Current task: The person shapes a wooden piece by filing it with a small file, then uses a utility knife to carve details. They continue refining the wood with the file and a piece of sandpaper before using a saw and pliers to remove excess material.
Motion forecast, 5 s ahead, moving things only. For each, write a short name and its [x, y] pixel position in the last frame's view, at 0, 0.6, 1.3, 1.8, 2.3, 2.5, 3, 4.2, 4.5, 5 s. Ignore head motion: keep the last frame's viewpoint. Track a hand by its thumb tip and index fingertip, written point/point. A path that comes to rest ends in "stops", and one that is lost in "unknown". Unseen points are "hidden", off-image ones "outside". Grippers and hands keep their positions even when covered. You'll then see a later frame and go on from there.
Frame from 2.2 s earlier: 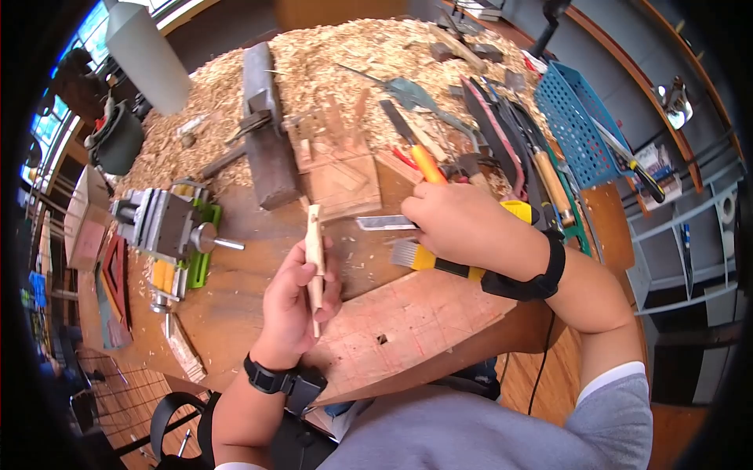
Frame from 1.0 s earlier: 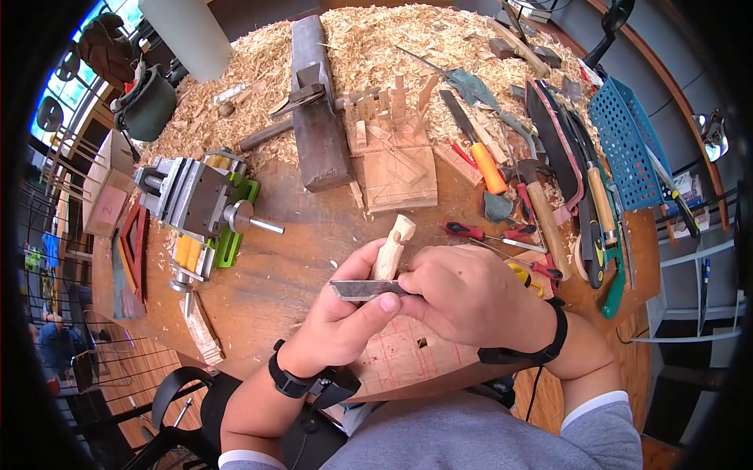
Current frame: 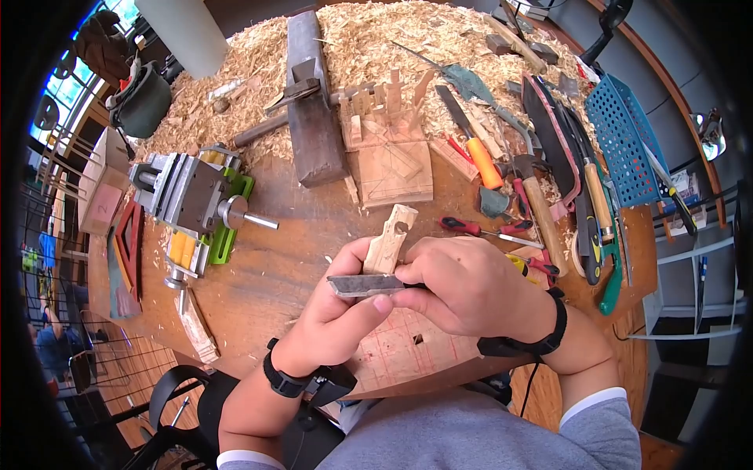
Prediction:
small carved wooden piece: [379, 261] [376, 259] [378, 266] [376, 265] [373, 260] [375, 260] [383, 259] [366, 253] [360, 258] [364, 246]
yellow and black utility knife: [412, 283] [412, 274] [409, 283] [414, 297] [432, 257] [425, 267] [442, 254] [488, 245] [440, 267] [398, 271]
left hand: [385, 301]/[390, 244] [391, 290]/[385, 251] [398, 295]/[395, 269] [398, 310]/[378, 226] [367, 286]/[395, 226] [364, 280]/[391, 224] [354, 260]/[402, 261] [364, 265]/[382, 239] [364, 268]/[371, 240] [372, 283]/[376, 242]
right hand: [401, 302]/[414, 280] [402, 293]/[419, 275] [408, 296]/[421, 283] [406, 311]/[406, 285] [420, 261]/[425, 259] [411, 270]/[415, 269] [422, 260]/[421, 253] [464, 271]/[451, 211] [431, 293]/[405, 239] [407, 298]/[394, 242]

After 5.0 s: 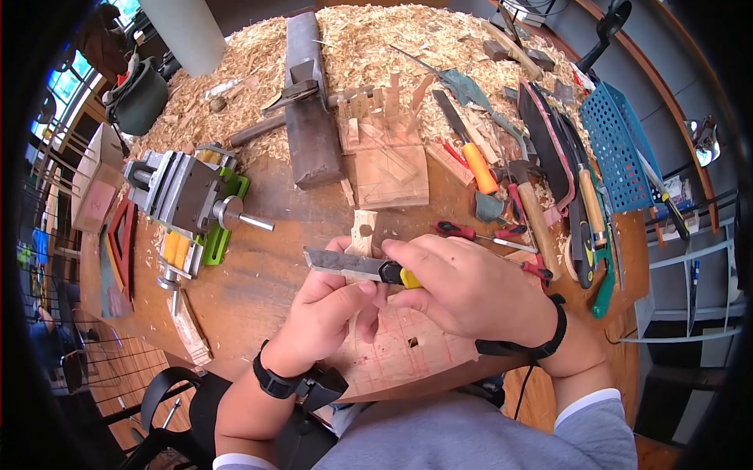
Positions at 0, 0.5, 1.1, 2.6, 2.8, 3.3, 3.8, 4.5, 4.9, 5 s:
small carved wooden piece: [361, 249] [366, 259] [366, 255] [366, 261] stops
left hand: [369, 286]/[372, 245] [382, 281]/[376, 251] [386, 277]/[379, 264] [370, 291]/[372, 255] [374, 291]/[379, 258] [382, 288]/[379, 265] [387, 288]/[382, 267] [383, 284]/[379, 272] [387, 285]/[378, 264] [385, 287]/[377, 265]
right hand: [404, 301]/[392, 245] [400, 303]/[392, 256] [401, 293]/[398, 249] [401, 307]/[391, 260] [403, 309]/[392, 265] [399, 302]/[394, 262] [403, 296]/[402, 253] [400, 298]/[397, 255] [401, 306]/[391, 264] [397, 304]/[394, 263]

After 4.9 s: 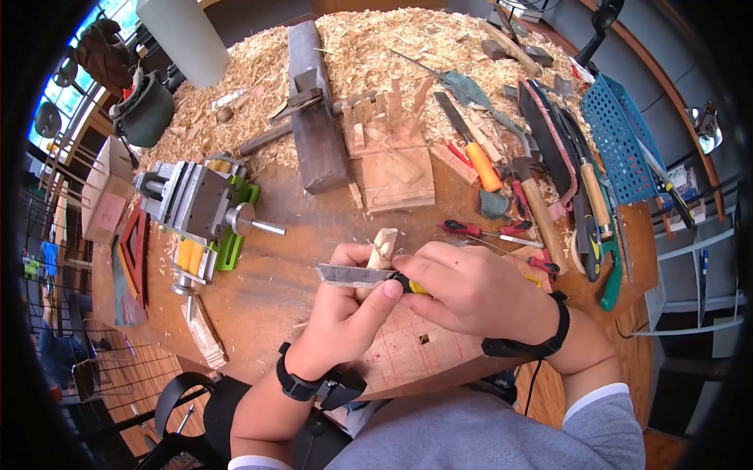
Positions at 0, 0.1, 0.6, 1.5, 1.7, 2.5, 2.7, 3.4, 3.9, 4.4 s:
yellow and black utility knife: [405, 283] [404, 280] [406, 281] [406, 279] [407, 278] [414, 263] [434, 244] [422, 263] [429, 254] [410, 283]
left hand: [396, 283]/[387, 263] [393, 284]/[386, 264] [382, 296]/[383, 254] [390, 283]/[384, 266] [392, 280]/[382, 270] [401, 297]/[396, 268] [390, 290]/[391, 246] [370, 283]/[382, 231] [374, 292]/[390, 228] [379, 290]/[384, 221]
right hand: [410, 303]/[399, 262] [406, 300]/[401, 262] [413, 300]/[407, 263] [412, 298]/[406, 260] [413, 296]/[407, 259] [417, 285]/[414, 251] [427, 268]/[427, 227] [423, 278]/[421, 245] [430, 266]/[420, 253] [411, 300]/[407, 269]

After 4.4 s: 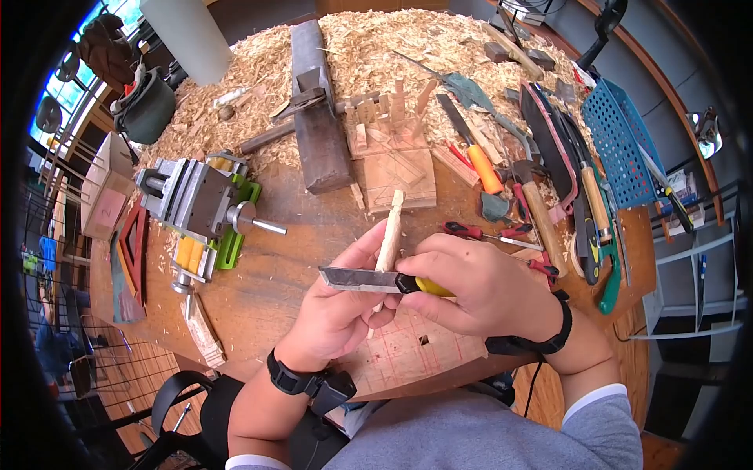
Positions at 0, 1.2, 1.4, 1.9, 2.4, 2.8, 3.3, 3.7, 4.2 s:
yellow and black utility knife: [412, 284] [408, 286] [407, 287] [409, 278] [405, 285] [408, 277] [414, 267] [409, 273] [410, 276]
left hand: [381, 290]/[386, 222] [384, 301]/[390, 229] [399, 295]/[385, 225] [400, 283]/[390, 232] [399, 287]/[392, 234] [400, 284]/[406, 246] [401, 285]/[406, 254] [393, 279]/[398, 242] [399, 281]/[393, 232]
right hand: [413, 301]/[409, 270] [409, 304]/[407, 269] [410, 304]/[408, 272] [413, 293]/[417, 268] [409, 304]/[409, 276] [412, 295]/[416, 268] [416, 284]/[419, 253] [412, 293]/[416, 264] [415, 290]/[418, 262]

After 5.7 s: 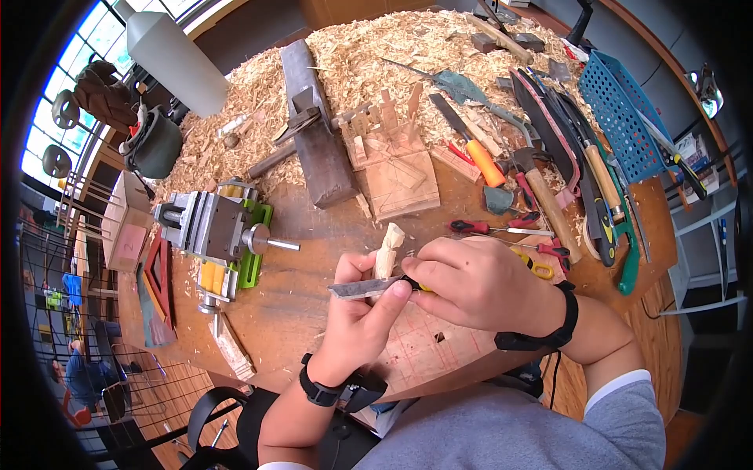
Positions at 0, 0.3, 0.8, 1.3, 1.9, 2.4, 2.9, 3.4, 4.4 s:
yellow and black utility knife: [411, 283] [414, 279] [411, 283] [411, 279] [409, 280] [413, 273] [412, 283] [430, 238] [422, 259]
left hand: [402, 285]/[386, 260] [407, 289]/[392, 253] [405, 291]/[383, 259] [405, 285]/[389, 252] [405, 286]/[382, 264] [402, 280]/[388, 260] [404, 290]/[399, 267] [387, 284]/[395, 263] [362, 273]/[391, 238]
right hand: [420, 296]/[416, 272] [422, 294]/[419, 268] [421, 299]/[414, 271] [422, 288]/[416, 264] [418, 294]/[412, 269] [419, 285]/[414, 258] [417, 297]/[409, 270] [424, 258]/[423, 224] [420, 274]/[414, 261]

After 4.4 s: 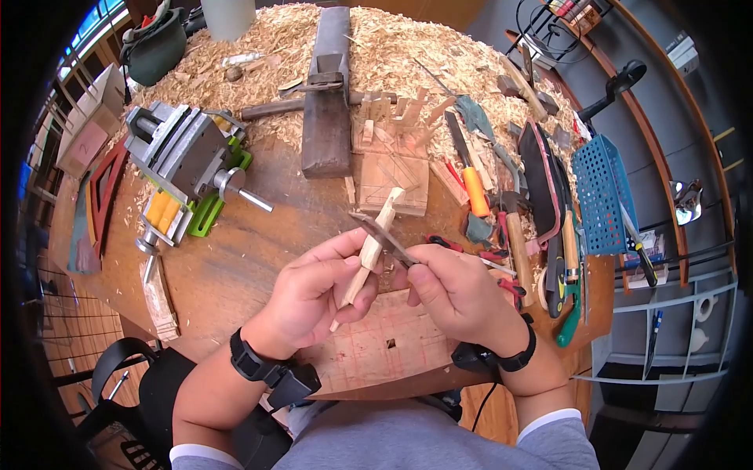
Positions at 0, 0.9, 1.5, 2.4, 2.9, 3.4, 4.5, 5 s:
small carved wooden piece: [368, 256] [376, 253] [380, 258] [359, 241] [356, 242] [361, 247] [342, 251] [341, 251]
yellow and black utility knife: [412, 262] [460, 252] [443, 260] [426, 281] [423, 287] [420, 288] [405, 301] [402, 301]
left hand: [349, 258]/[383, 231] [337, 241]/[337, 217] [384, 289]/[389, 252] [332, 222]/[348, 221] [319, 220]/[340, 214] [326, 226]/[347, 218] [301, 209]/[334, 225] [300, 208]/[332, 223]
right hand: [407, 276]/[402, 262] [431, 270]/[432, 258] [413, 264]/[403, 270] [396, 285]/[399, 298] [413, 278]/[388, 298] [412, 279]/[368, 284] [383, 312]/[365, 319] [377, 307]/[362, 320]

